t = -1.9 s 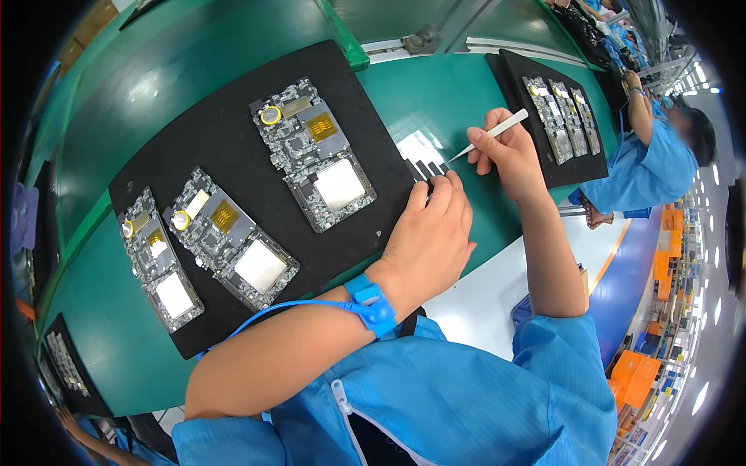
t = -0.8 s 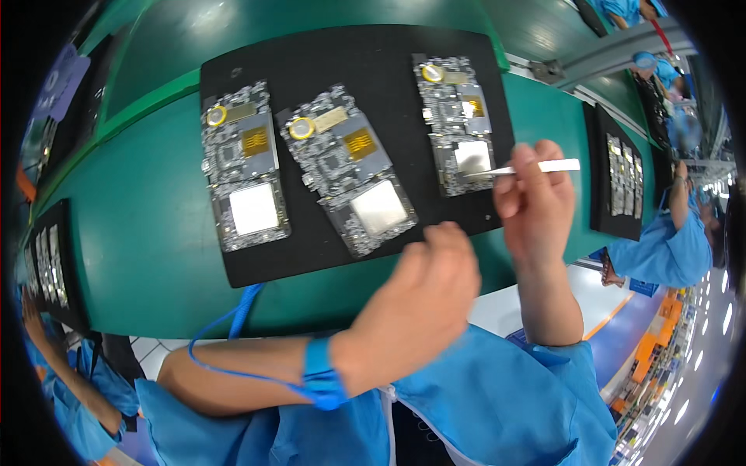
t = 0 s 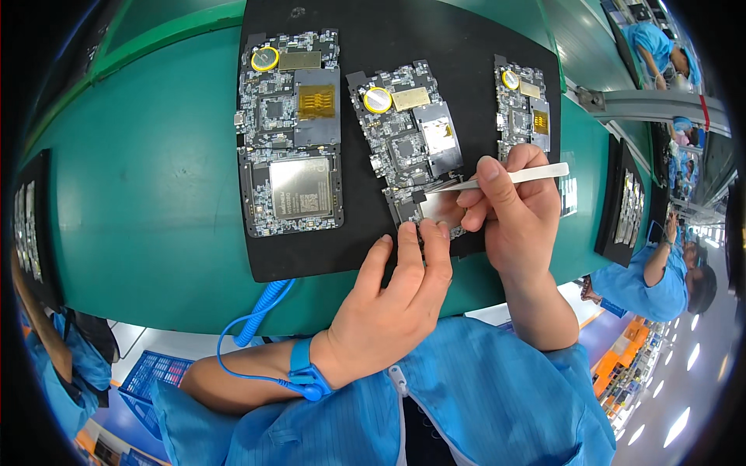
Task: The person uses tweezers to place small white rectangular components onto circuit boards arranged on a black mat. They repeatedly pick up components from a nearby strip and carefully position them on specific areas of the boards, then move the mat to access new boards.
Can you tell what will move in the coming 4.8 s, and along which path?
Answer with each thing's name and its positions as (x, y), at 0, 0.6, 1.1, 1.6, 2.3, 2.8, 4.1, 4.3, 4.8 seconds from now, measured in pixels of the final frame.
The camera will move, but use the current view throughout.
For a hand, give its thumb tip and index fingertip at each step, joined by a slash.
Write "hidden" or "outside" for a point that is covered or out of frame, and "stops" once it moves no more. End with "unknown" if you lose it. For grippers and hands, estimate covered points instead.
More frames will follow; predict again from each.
metal tweezers: (501, 179) (501, 183) (507, 193) (500, 214) (590, 186) (594, 195) (420, 162) (420, 162) (423, 187)
left hand: (431, 278)/(436, 236) (431, 276)/(436, 235) (425, 263)/(436, 231) (421, 279)/(431, 239) (533, 267)/(549, 226) (539, 261)/(555, 217) (381, 283)/(352, 224) (379, 284)/(351, 223) (373, 281)/(351, 217)
right hand: (492, 161)/(507, 170) (492, 164)/(508, 175) (487, 179)/(509, 185) (468, 205)/(499, 205) (591, 174)/(592, 181) (599, 184)/(600, 191) (387, 143)/(423, 149) (386, 142)/(423, 148) (380, 161)/(411, 179)

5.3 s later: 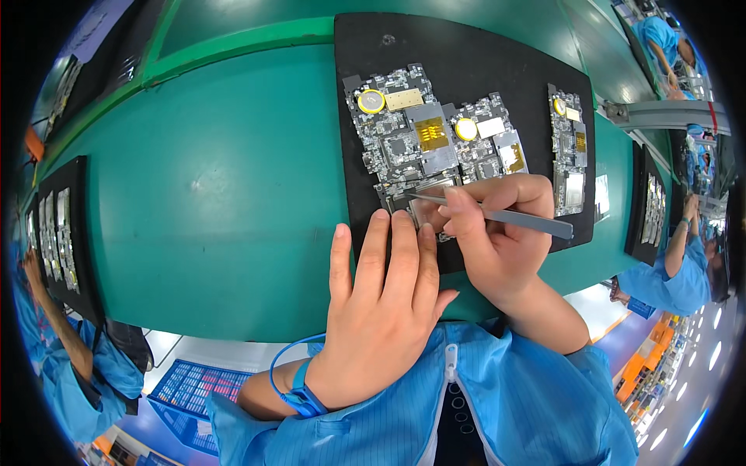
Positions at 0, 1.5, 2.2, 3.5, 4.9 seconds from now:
metal tweezers: (492, 213) hidden hidden (620, 206) (578, 166)
black foam mat with three circuit boards: (472, 142) (647, 204) (657, 211) stops
black foam mat with three circuit boards: hidden outside (532, 12) (451, 165) (451, 165)
clear sheet of black adhesive strips: (601, 198) (601, 198) (559, 208) (601, 197) (601, 197)
circuit board with coin battery: hidden outside outside (359, 123) (359, 123)
circuit board with coin battery: hidden outside outside (455, 142) (455, 142)
circuit board with coin battery: hidden outside (567, 16) (528, 141) (528, 141)
left hand: (439, 297)/(424, 235) (651, 217)/(644, 199) (433, 36)/(436, 23) (578, 253)/(594, 218) (517, 262)/(531, 205)
right hand: (445, 197)/(478, 202) (666, 230)/(669, 231) (580, 238)/(594, 214) (616, 195)/(611, 200) (576, 149)/(580, 155)

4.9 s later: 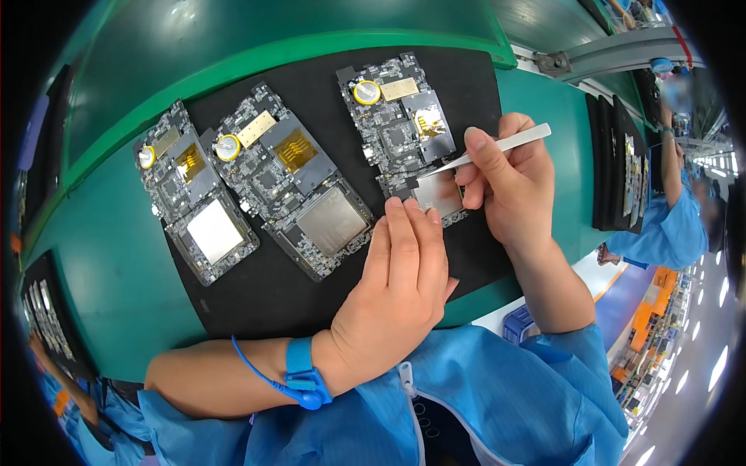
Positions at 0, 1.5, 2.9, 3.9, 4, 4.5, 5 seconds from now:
metal tweezers: (490, 150) (547, 179) (382, 131) (370, 138) (373, 137) (402, 184) (391, 204)
left hand: (432, 281)/(428, 217) (429, 290)/(423, 222) (386, 299)/(348, 247) (386, 286)/(355, 250) (385, 285)/(357, 251) (386, 301)/(352, 250) (381, 299)/(350, 248)
right hand: (478, 130)/(494, 133) (545, 163)/(564, 162) (353, 119)/(384, 107) (340, 126)/(376, 120) (342, 127)/(377, 122) (369, 180)/(417, 156) (343, 208)/(385, 201)

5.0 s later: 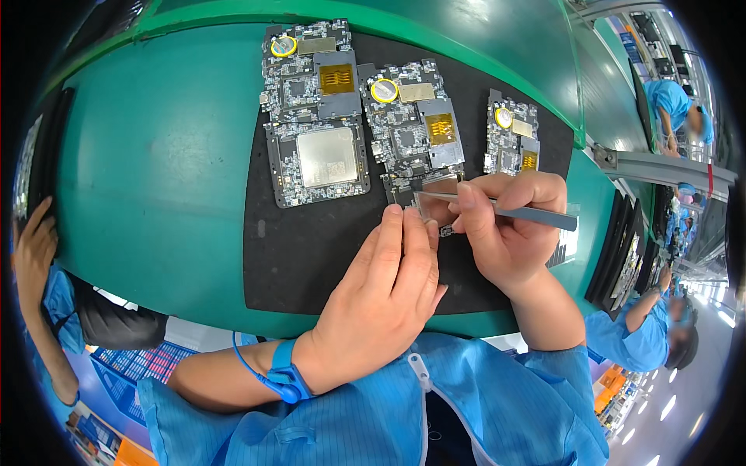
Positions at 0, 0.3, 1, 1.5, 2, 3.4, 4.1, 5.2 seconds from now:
metal tweezers: (498, 209) (515, 184) (495, 175) (622, 217) (584, 241) (407, 117) (409, 123) (409, 131)
left hand: (424, 290)/(427, 233) (429, 284)/(438, 231) (402, 271)/(412, 235) (444, 295)/(473, 253) (520, 300)/(543, 265) (353, 254)/(337, 187) (355, 256)/(339, 193) (346, 256)/(341, 193)
right hand: (455, 195)/(493, 204) (494, 167)/(528, 168) (467, 163)/(493, 162) (629, 204)/(629, 208) (585, 229)/(587, 235) (380, 91)/(419, 102) (389, 95)/(421, 104) (370, 119)/(411, 118)

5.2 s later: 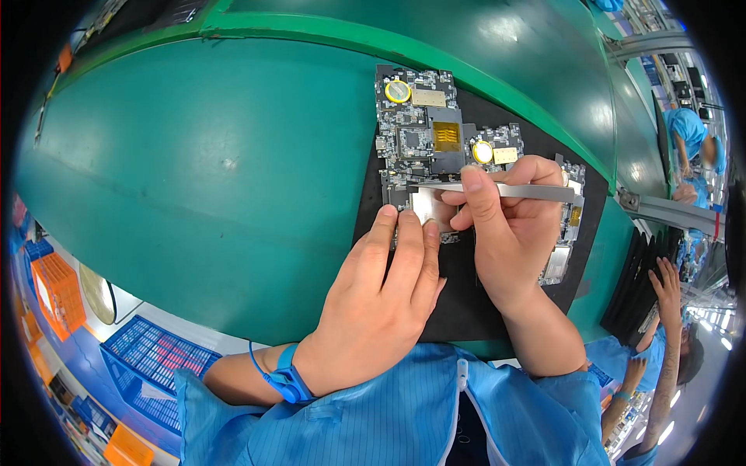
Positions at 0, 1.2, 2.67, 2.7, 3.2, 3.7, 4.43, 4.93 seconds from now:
metal tweezers: (499, 190) (504, 195) (503, 183) (503, 184) (505, 183) (499, 162) stops
right hand: (470, 175)/(499, 176) (473, 179)/(500, 179) (486, 170)/(511, 167) (485, 170)/(510, 167) (499, 162)/(514, 165) (487, 141)/(502, 146) stops

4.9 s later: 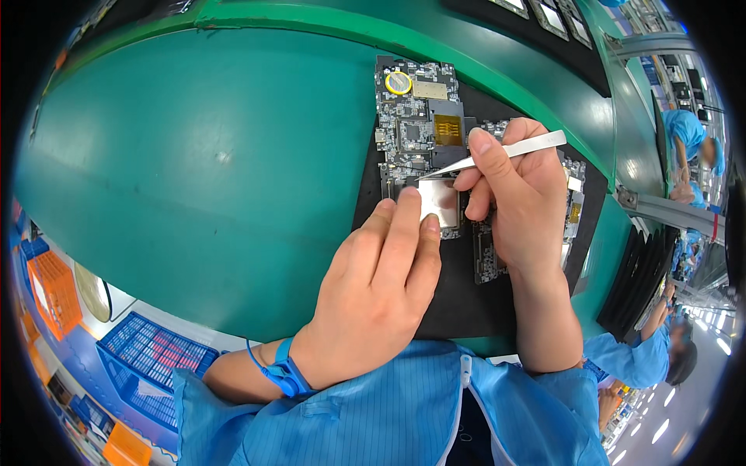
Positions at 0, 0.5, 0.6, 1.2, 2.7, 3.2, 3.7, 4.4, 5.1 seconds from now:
metal tweezers: (495, 154) (511, 184) (505, 191) (499, 205) hidden (568, 233) (610, 280) (653, 319) (590, 276)
black foam mat with three circuit boards: (478, 211) (478, 211) (478, 211) (478, 211) (478, 211) (493, 217) (545, 239) (646, 279) (648, 287)
clear sheet of black adhesive strips: hidden hidden hidden hidden (588, 298) (588, 298) (588, 298) (588, 298) (550, 267)
circuit board with coin battery: (420, 148) (420, 148) (420, 148) (420, 148) (386, 160) (441, 239) (522, 262) (644, 261) (646, 282)
circuit board with coin battery: (490, 207) (490, 207) (490, 207) (490, 207) (490, 207) (506, 250) (568, 271) (652, 288) (653, 298)
circuit board with coin battery: (572, 214) (572, 214) (572, 214) (572, 214) (541, 218) (542, 251) (597, 274) (657, 304) (659, 307)
left hand: (415, 264)/(422, 228) (415, 269)/(424, 226) (413, 270)/(423, 227) (412, 268)/(424, 227) (373, 162)/(369, 76) (300, 155)/(287, 112) (487, 204)/(443, 110) (655, 285)/(652, 275) (493, 291)/(516, 282)
right hand: (484, 133)/(498, 139) (493, 167)/(523, 166) (485, 180)/(523, 174) (456, 187)/(487, 201) (497, 235)/(541, 196) (553, 249)/(554, 247) (592, 301)/(599, 270) (646, 319)/(651, 318) (594, 285)/(602, 279)

